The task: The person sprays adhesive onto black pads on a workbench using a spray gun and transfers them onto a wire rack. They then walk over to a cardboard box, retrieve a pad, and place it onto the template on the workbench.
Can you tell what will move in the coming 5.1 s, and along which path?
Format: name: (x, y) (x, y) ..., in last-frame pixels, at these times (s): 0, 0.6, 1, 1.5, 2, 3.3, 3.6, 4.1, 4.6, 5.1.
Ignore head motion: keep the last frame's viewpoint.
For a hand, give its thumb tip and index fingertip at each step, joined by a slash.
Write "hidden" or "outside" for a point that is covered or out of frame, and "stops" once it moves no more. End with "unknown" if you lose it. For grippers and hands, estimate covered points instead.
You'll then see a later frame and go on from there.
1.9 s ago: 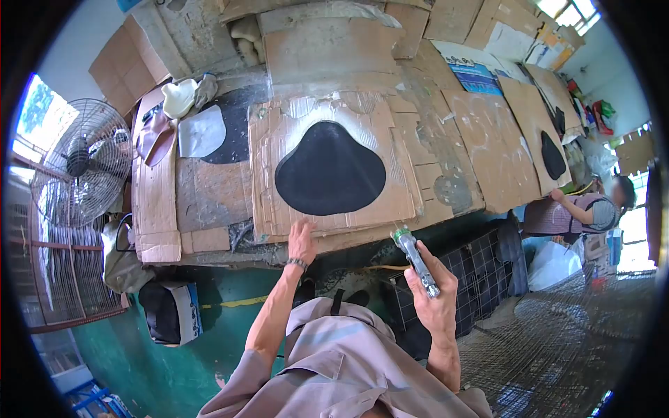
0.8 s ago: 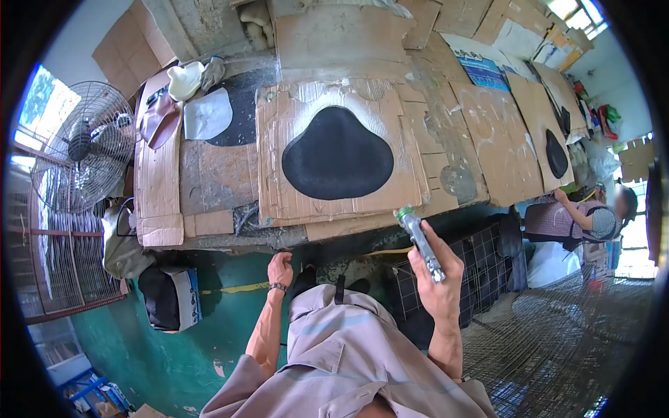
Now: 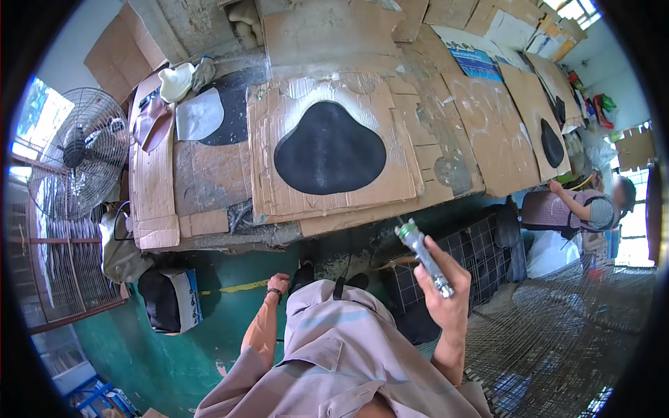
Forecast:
metal spray gun: (423, 257) (438, 273) (439, 273) (433, 286) (437, 283) (436, 322) (448, 328) (447, 329) (435, 344) (441, 333)
black saddle-shaped pad: (329, 152) (329, 152) (329, 152) (329, 152) (329, 152) (386, 112) (468, 138) (461, 264) (466, 296) (464, 289)
left hand: (286, 281)/(287, 276) (287, 281)/(288, 276) (291, 281)/(292, 275) (292, 280)/(291, 274) (294, 265)/(296, 259) (382, 101)/(375, 104) (474, 144)/(481, 127) (487, 268)/(491, 264) (487, 292)/(488, 293) (440, 285)/(437, 287)
right hand: (419, 268)/(430, 237) (431, 286)/(439, 254) (432, 282)/(444, 254) (427, 294)/(437, 268) (432, 291)/(442, 270) (427, 327)/(439, 311) (443, 336)/(455, 320) (445, 335)/(451, 325) (432, 350)/(438, 343) (439, 339)/(445, 331)

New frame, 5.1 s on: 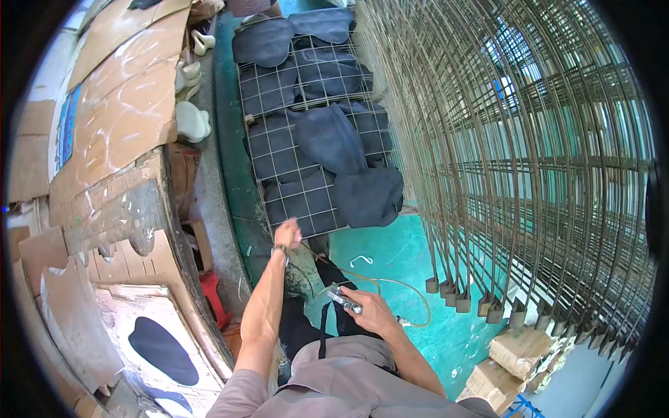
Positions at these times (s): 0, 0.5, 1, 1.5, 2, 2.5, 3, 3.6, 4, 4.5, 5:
metal spray gun: (344, 300) (345, 295) (357, 283) (353, 278) (356, 280) (302, 341) outside outside outside outside outside
black saddle-shaped pad: (330, 139) (330, 139) (323, 139) (308, 126) (272, 155) stops
left hand: (295, 221)/(299, 224) (302, 238)/(304, 232) (315, 148)/(312, 149) (327, 133)/(322, 123) (326, 147)/(319, 153) (279, 310)/(277, 312) (255, 362)/(253, 356) (272, 382)/(270, 377) (267, 383)/(266, 378) (276, 381)/(274, 376) (276, 384)/(274, 380)
right hand: (351, 309)/(343, 288) (348, 304)/(345, 284) (361, 291)/(358, 273) (353, 286)/(352, 269) (357, 289)/(357, 271) (311, 351)/(297, 328) outside outside outside outside outside

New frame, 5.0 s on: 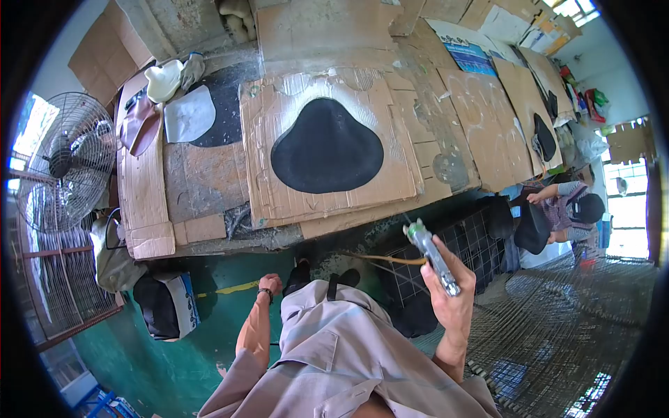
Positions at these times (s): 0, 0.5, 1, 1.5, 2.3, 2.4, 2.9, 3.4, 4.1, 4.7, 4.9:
metal spray gun: (432, 257) (416, 272) (429, 267) (451, 272) (425, 279) (415, 292) (423, 300) (437, 306) (364, 197) (194, 128) (194, 128)
left hand: (279, 277)/(279, 273) (281, 272)/(282, 267) (280, 278)/(282, 274) (282, 271)/(285, 267) (280, 268)/(283, 263) (281, 267)/(284, 263) (293, 251)/(294, 246) (302, 217)/(305, 211) (353, 254)/(365, 224) (194, 144)/(184, 142) (220, 160)/(216, 151)
right hand: (426, 267)/(436, 238) (412, 283)/(418, 252) (423, 277)/(433, 244) (441, 276)/(454, 249) (424, 281)/(433, 264) (419, 291)/(426, 272) (426, 296)/(434, 279) (431, 299)/(439, 284) (333, 190)/(349, 164) (344, 226)/(352, 212) (374, 187)/(376, 188)

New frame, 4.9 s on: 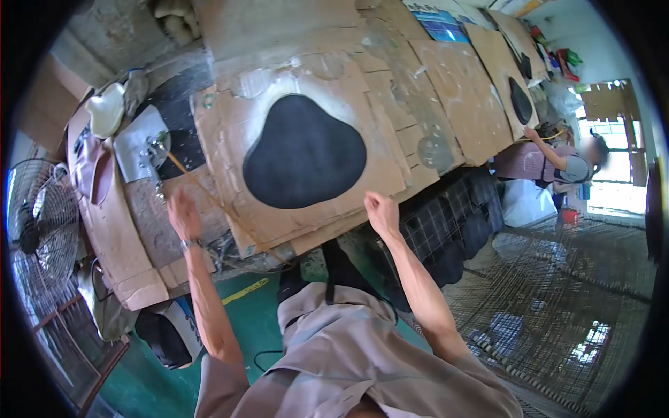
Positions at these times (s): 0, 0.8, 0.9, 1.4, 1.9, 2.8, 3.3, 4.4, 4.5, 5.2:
black saddle-shaped pad: (303, 155) (303, 153) (303, 152) (304, 153) (303, 152) (297, 154) (290, 163) (282, 158) (286, 154) (301, 102)
left hand: (189, 198)/(181, 187) (304, 226)/(292, 223) (304, 225)/(293, 222) (304, 226)/(292, 223) (303, 227)/(291, 224) (299, 227)/(287, 224) (299, 229)/(287, 226) (299, 201)/(274, 191) (294, 191)/(276, 182) (296, 122)/(296, 97)
right hand: (366, 198)/(368, 197) (361, 134)/(363, 135) (361, 133)/(364, 133) (360, 136)/(362, 136) (342, 119)/(344, 117) (267, 202)/(266, 195) (266, 207)/(268, 197) (272, 187)/(277, 183) (272, 183)/(276, 181) (313, 211)/(313, 178)

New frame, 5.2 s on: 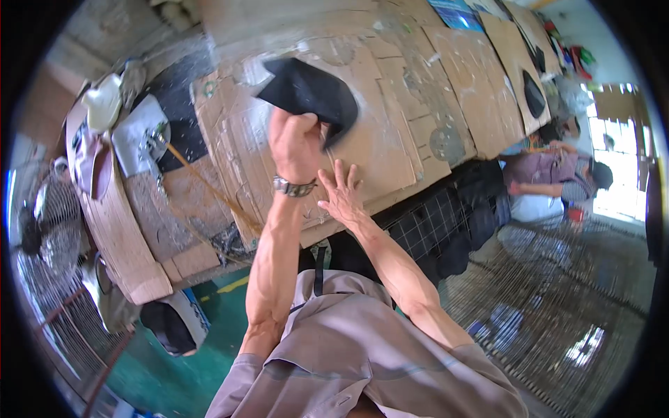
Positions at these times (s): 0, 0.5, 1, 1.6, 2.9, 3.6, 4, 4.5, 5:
black saddle-shaped pad: (310, 96) (474, 187) (516, 243) (497, 231) (418, 240) hidden hidden hidden hidden
left hand: (304, 119)/(305, 91) (442, 218)/(455, 158) (507, 242)/(510, 226) (502, 220)/(503, 211) (354, 266)/(351, 259) (228, 360)/(224, 354) (254, 377)/(252, 374) (198, 377)/(198, 373) outside
right hand: (320, 204)/(321, 170) (418, 210)/(392, 187) (483, 265)/(479, 250) (486, 248)/(486, 253) (401, 273)/(406, 270) (313, 318)/(313, 319) (255, 321)/(258, 322) (194, 312)/(198, 314) (172, 344)/(173, 337)

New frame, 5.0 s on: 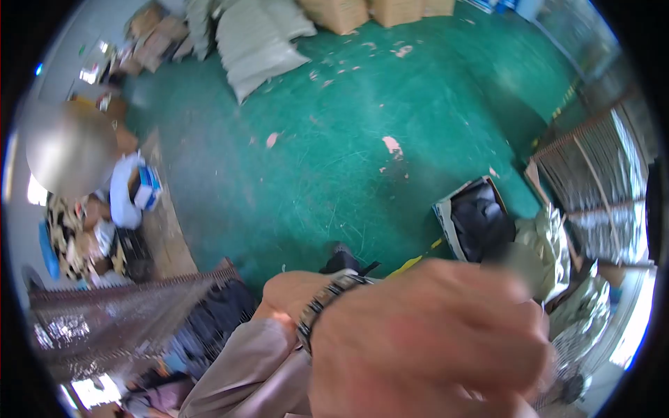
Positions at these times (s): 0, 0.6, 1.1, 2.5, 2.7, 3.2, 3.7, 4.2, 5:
left hand: outside/(495, 414) (180, 139)/(180, 134) (201, 263)/(204, 260) (128, 199)/(130, 198) (123, 198)/(124, 198) (122, 197)/(123, 197) (123, 189)/(123, 192) (127, 188)/(126, 191) (128, 187)/(129, 191)
right hand: (457, 295)/(455, 294) (353, 227)/(355, 232) (268, 128)/(269, 129) (120, 121)/(120, 120) (102, 140)/(103, 140) (125, 149)/(126, 149) (123, 168)/(125, 167) stops

